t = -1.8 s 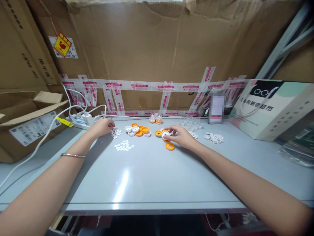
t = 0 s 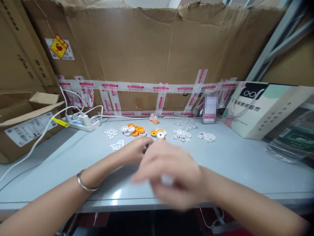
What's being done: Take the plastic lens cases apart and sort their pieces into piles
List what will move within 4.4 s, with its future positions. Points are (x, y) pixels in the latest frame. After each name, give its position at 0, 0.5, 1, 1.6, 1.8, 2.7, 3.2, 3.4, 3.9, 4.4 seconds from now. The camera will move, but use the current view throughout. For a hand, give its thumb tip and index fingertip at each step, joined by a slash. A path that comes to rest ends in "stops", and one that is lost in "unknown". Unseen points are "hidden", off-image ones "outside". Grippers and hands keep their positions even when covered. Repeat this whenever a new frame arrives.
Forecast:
clear plastic case cover: (151, 134) (152, 149) (149, 148) (149, 142) (148, 142) (149, 143) (149, 143) (148, 143) (180, 115) hidden
white round case collar: (151, 138) (151, 153) (149, 153) hidden hidden hidden hidden hidden (148, 149) (149, 149)
left hand: (152, 155)/(156, 148) (153, 157)/(153, 152) (153, 159)/(146, 154) (152, 152)/(144, 149) (151, 152)/(145, 150) stops

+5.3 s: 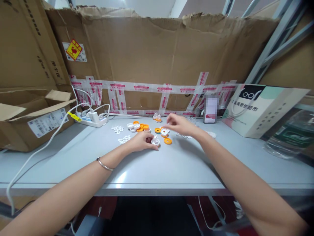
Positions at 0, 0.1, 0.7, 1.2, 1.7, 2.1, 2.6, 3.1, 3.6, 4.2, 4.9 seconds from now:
white lens holder stem: (156, 138) (156, 137) (156, 135) (159, 130) (163, 124) (163, 122) (159, 122) (155, 123) stops
white perforated lens basket: hidden hidden hidden hidden (163, 124) (163, 121) (160, 122) (155, 123) (155, 125) stops
left hand: (160, 149)/(151, 145) (159, 149)/(152, 145) (159, 144)/(155, 144) (159, 149)/(157, 145) (160, 150)/(160, 143) (160, 134)/(159, 122) (156, 127)/(161, 121) (154, 127)/(158, 120) (155, 127)/(157, 124) (154, 127)/(156, 124) (154, 127)/(154, 124)
right hand: (165, 127)/(168, 124) (157, 141)/(158, 135) (154, 137)/(159, 138) (153, 141)/(157, 141) (159, 124)/(163, 126) (160, 122)/(161, 125) (157, 123)/(156, 128) (155, 125)/(154, 128) (157, 121)/(153, 125) (156, 118)/(153, 125) (154, 125)/(153, 128)

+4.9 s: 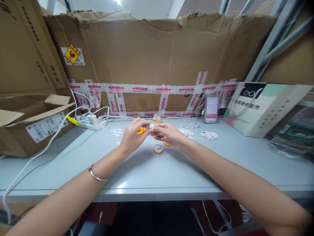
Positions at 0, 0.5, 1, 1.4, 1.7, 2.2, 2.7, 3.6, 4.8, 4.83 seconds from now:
white lens holder stem: (151, 127) (149, 124) (148, 123) (148, 123) (149, 121) (151, 128) (151, 128) (152, 126) (145, 120) (145, 120)
white perforated lens basket: (153, 128) (174, 124) hidden hidden hidden hidden hidden hidden hidden hidden
white perforated lens basket: hidden (149, 124) (148, 123) (148, 123) (150, 121) (152, 128) (152, 128) (153, 126) (179, 128) (179, 128)
left hand: (152, 129)/(152, 126) (151, 127)/(151, 123) (150, 128)/(150, 123) (150, 126)/(151, 120) (152, 125)/(149, 120) (152, 130)/(155, 125) (152, 130)/(155, 127) (152, 129)/(156, 126) (147, 124)/(148, 118) (147, 124)/(148, 118)
right hand: (152, 127)/(151, 130) (175, 124)/(175, 125) (186, 130)/(185, 131) (169, 123)/(171, 125) (158, 123)/(156, 124) (152, 126)/(152, 128) (152, 125)/(153, 128) (154, 122)/(153, 127) (181, 128)/(180, 129) (180, 128)/(180, 129)

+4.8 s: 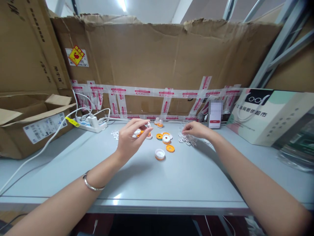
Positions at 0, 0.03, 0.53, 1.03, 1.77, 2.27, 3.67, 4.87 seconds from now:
white round case collar: (160, 153) (160, 153) (160, 153) (160, 153) (160, 153) (159, 154) (159, 151) (157, 135)
white lens holder stem: (149, 125) (149, 124) (151, 125) (152, 128) (186, 125) hidden hidden hidden
left hand: (151, 129)/(151, 123) (151, 129)/(151, 123) (152, 130)/(153, 124) (153, 133)/(155, 126) (160, 145)/(161, 135) (163, 162)/(162, 153) (159, 158)/(158, 154) (154, 135)/(157, 133)
right hand: (184, 133)/(184, 134) (184, 134)/(183, 135) (181, 136)/(180, 136) (171, 127)/(172, 131) (183, 124)/(187, 130) unknown

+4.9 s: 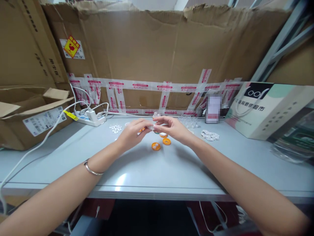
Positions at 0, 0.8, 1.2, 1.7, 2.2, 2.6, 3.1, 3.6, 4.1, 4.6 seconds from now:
white round case collar: (152, 127) (134, 121) stops
small white plastic insert: (156, 146) (156, 146) (156, 146) (156, 145) (153, 142) (153, 140) (150, 139) (120, 132) (119, 132) hidden
left hand: (149, 127)/(153, 126) (134, 120)/(136, 122) (138, 119)/(140, 121) (156, 147)/(154, 146) (153, 144)/(151, 144) (151, 142)/(149, 143) (147, 139)/(147, 139) (118, 134)/(119, 134) (118, 134)/(120, 136) (133, 132)/(134, 133)
right hand: (155, 127)/(153, 121) (159, 126)/(157, 126) (159, 138)/(157, 135) (158, 150)/(156, 145) (152, 147)/(156, 144) (152, 144)/(156, 142) (152, 144)/(157, 144) (152, 145)/(157, 143) stops

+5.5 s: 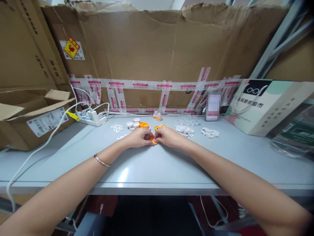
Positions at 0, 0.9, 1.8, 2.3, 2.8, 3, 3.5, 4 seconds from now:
small white round seal: hidden (154, 130) (135, 135) (133, 136) hidden hidden hidden hidden
left hand: (156, 144)/(154, 142) (155, 131)/(155, 130) (134, 136)/(134, 136) (133, 138)/(134, 137) (142, 132)/(143, 134) (152, 138)/(153, 138) (154, 139)/(152, 140) (154, 138)/(150, 140)
right hand: (156, 141)/(155, 141) (153, 130)/(155, 131) (155, 126)/(155, 126) (156, 130)/(155, 131) (157, 140)/(156, 136) (156, 144)/(155, 139) (155, 144)/(155, 142) (156, 143)/(157, 142)

